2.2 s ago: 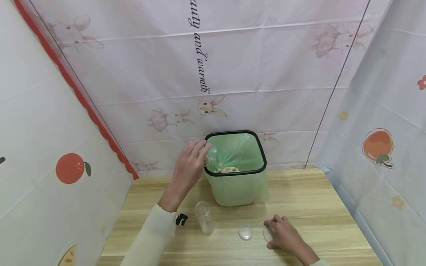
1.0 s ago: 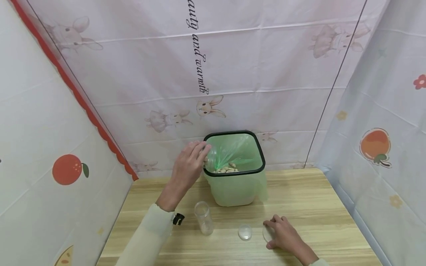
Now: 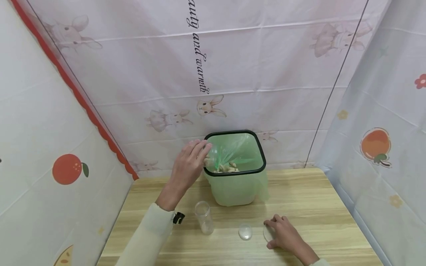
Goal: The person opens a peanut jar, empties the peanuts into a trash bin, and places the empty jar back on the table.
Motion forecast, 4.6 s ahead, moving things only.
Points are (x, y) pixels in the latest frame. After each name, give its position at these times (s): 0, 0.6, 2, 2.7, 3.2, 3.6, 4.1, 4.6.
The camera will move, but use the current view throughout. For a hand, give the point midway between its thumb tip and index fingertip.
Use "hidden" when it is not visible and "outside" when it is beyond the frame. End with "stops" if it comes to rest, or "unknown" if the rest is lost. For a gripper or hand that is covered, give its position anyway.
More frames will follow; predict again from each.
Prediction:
wide clear plastic peanut jar: (206, 154) (205, 152) (204, 151) (200, 152) (192, 157) (187, 164) (181, 176) (175, 192)
left hand: (204, 148) (202, 147) (201, 145) (198, 153) (190, 157) (184, 165) (178, 176) (173, 191)

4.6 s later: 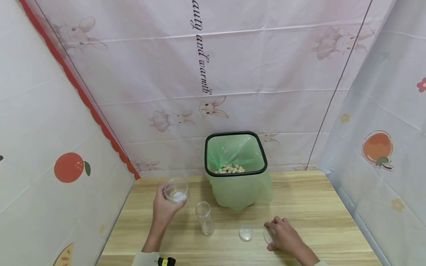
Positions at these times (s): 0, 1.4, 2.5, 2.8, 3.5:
wide clear plastic peanut jar: (176, 191) (186, 211) (187, 215) stops
left hand: (175, 191) (184, 212) (185, 216) stops

